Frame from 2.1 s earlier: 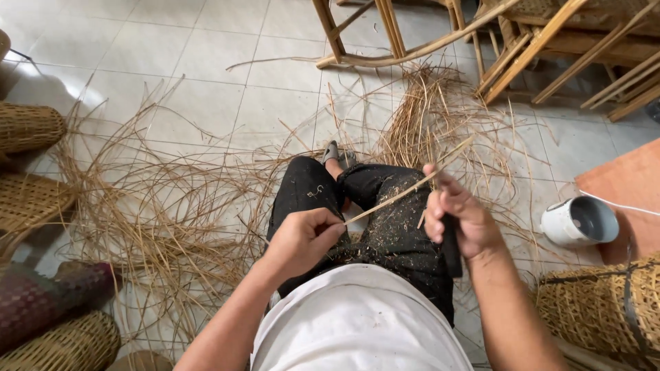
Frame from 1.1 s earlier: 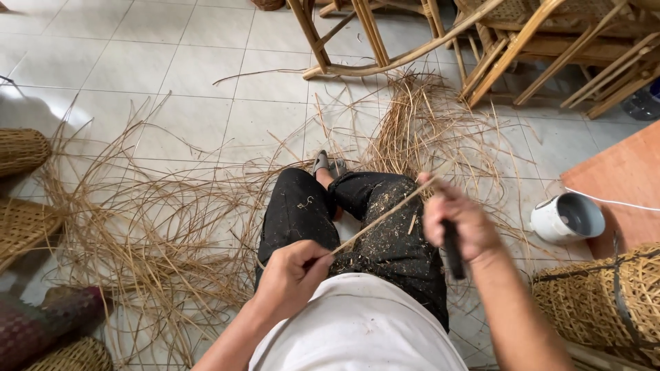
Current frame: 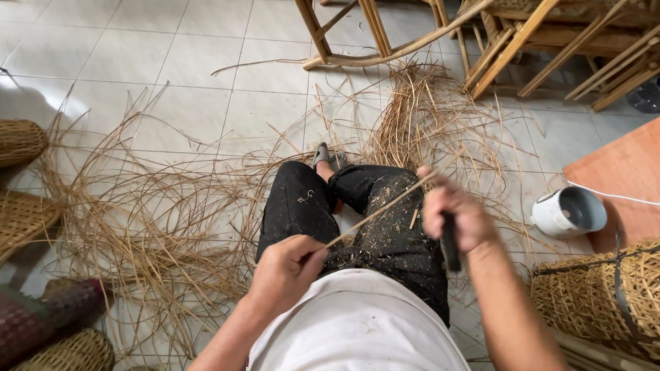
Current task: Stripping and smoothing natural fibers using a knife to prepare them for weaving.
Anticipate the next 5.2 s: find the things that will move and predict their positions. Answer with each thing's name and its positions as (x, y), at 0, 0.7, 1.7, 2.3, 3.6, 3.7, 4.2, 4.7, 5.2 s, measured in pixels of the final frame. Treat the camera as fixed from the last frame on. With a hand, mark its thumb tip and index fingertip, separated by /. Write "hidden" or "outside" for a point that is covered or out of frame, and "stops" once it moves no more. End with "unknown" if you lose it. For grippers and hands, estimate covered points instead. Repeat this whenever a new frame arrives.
black-handled knife: (444, 209) (423, 225) (407, 242) (399, 245) (370, 244) (366, 242) (369, 243) (379, 243) (367, 247)
long thin rattan strip: (378, 211) (391, 206) (391, 205) (391, 208) (380, 206) (382, 208) (390, 205) (391, 204) (378, 209)
left hand: (320, 256)/(320, 258) (340, 250)/(349, 244) (336, 258)/(349, 250) (342, 247)/(346, 245) (328, 254)/(328, 256) (337, 258)/(338, 260) (348, 246)/(348, 245) (342, 248)/(344, 248) (330, 256)/(331, 256)
right hand: (435, 191)/(424, 172) (415, 209)/(394, 179) (402, 231)/(379, 210) (391, 235)/(372, 206) (384, 257)/(360, 225) (375, 259)/(354, 228) (374, 255)/(354, 231) (382, 249)/(362, 223) (374, 261)/(349, 230)

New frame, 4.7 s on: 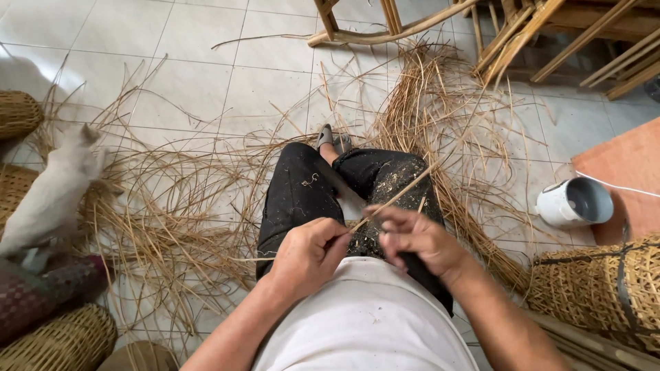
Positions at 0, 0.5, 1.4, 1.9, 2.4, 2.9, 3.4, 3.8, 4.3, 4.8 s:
black-handled knife: (386, 233) (373, 237) (443, 203) (461, 198) (437, 210) (391, 232) (410, 233) (408, 240) (447, 219) (497, 170)
long thin rattan strip: (400, 194) (385, 198) (407, 179) (402, 191) (393, 190) (402, 187) (402, 192) (399, 174) (404, 169) (400, 191)
left hand: (346, 237)/(349, 237) (334, 244)/(335, 245) (332, 234)/(335, 235) (322, 249)/(322, 249) (325, 248)/(323, 249) (351, 234)/(352, 233) (348, 239)/(343, 240) (338, 237)/(335, 240) (321, 241)/(319, 240) (313, 249)/(311, 248)
right hand: (388, 239)/(368, 212) (380, 251)/(354, 218) (435, 191)/(420, 161) (456, 181)/(440, 154) (426, 199)/(409, 175) (391, 235)/(372, 208) (402, 226)/(383, 201) (403, 234)/(377, 201) (438, 200)/(416, 183) (501, 158)/(487, 133)

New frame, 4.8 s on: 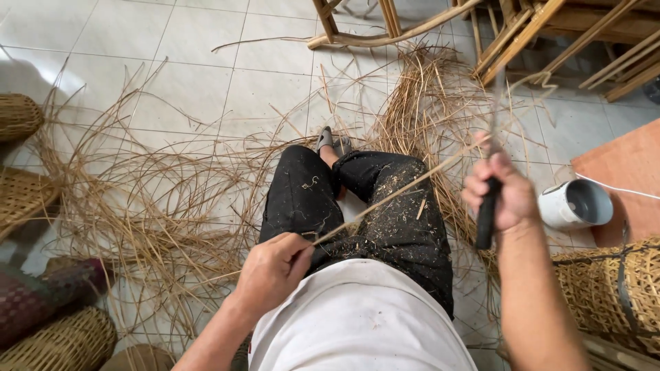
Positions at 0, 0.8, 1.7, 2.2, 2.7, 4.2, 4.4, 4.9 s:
black-handled knife: (493, 170) (365, 239) (488, 186) (444, 201) (478, 188) (385, 239) (432, 215) (373, 230)
long thin rattan strip: (397, 193) (395, 197) (397, 164) (394, 194) (391, 202) (404, 183) (396, 196) (403, 181)
left hand: (312, 252)/(309, 251) (345, 235)/(342, 236) (303, 251)/(302, 255) (322, 248)/(326, 247) (309, 264)/(307, 270) (343, 237)/(342, 238) (337, 246)/(335, 247) (350, 238)/(349, 236)
right hand: (497, 158)/(482, 133) (370, 248)/(348, 227) (489, 162)/(469, 146) (440, 190)/(424, 162) (480, 168)/(470, 149) (385, 241)/(361, 215) (425, 208)/(407, 179) (383, 242)/(360, 219)

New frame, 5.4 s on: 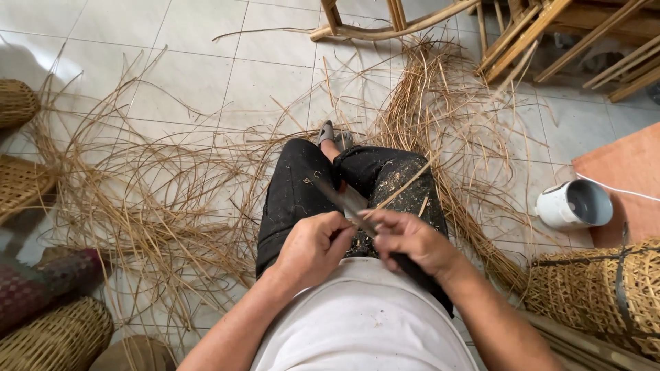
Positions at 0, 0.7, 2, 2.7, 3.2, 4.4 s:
black-handled knife: (373, 233) (460, 198) (451, 196) (412, 234) (429, 218) (492, 200)
long thin rattan strip: (404, 187) (396, 200) (393, 194) (367, 196) (370, 193) (363, 180)
left hand: (350, 235)/(349, 235) (327, 254)/(327, 257) (333, 239)/(335, 241) (334, 233)/(334, 235) (328, 232)/(327, 236) (337, 204)/(336, 207)
right hand: (380, 240)/(359, 217) (458, 186)/(438, 163) (447, 179)/(431, 152) (400, 223)/(375, 194) (421, 201)/(397, 175) (486, 183)/(466, 156)

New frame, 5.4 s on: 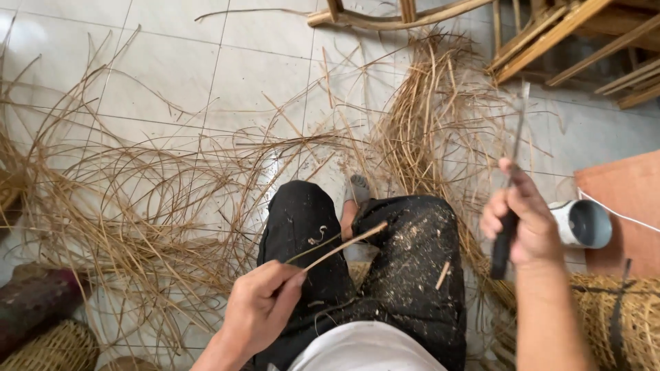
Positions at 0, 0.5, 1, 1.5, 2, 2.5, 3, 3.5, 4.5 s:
black-handled knife: (510, 191) (399, 196) (400, 265) (399, 328) (399, 336) (393, 317) (416, 337) (496, 362) (618, 343)
long thin rattan strip: (335, 250) (374, 207) (394, 254) (400, 328) (393, 331) (393, 317) (390, 316) (380, 332) (360, 303)
left hand: (299, 280)/(302, 281) (347, 228)/(351, 220) (391, 271)/(408, 260) (407, 370)/(422, 328) (402, 354)/(411, 329) (400, 336)/(402, 333) (388, 330)/(395, 325) (374, 345)/(378, 346) (320, 340)/(320, 342)
right hand: (512, 191)/(504, 162) (403, 215)/(391, 185) (404, 288)/(389, 252) (405, 354)/(412, 287) (400, 362)/(404, 306) (402, 341)/(403, 297) (423, 370)/(408, 357) (490, 353)/(470, 332) (622, 348)/(607, 283)

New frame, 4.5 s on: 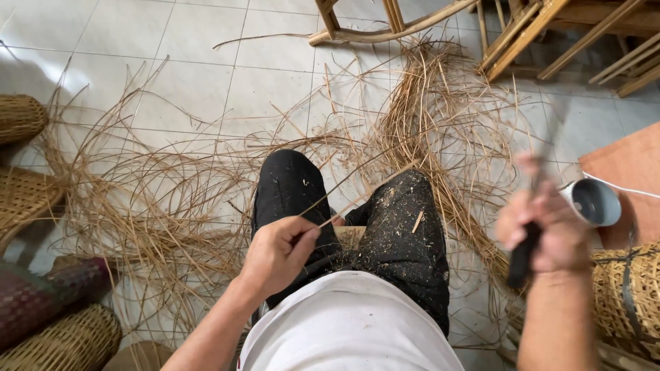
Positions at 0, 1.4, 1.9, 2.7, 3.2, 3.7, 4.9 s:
black-handled knife: (534, 201) (412, 176) (582, 168) (484, 175) (518, 183) (537, 189) (419, 210)
long thin rattan strip: (345, 210) (311, 205) (387, 190) (401, 177) (402, 164) (450, 134) (402, 239)
right hand: (535, 201)/(522, 158) (398, 173)/(379, 152) (581, 151)/(579, 140) (440, 173)/(439, 151) (496, 172)/(480, 147) (544, 171)/(535, 163) (422, 198)/(380, 183)

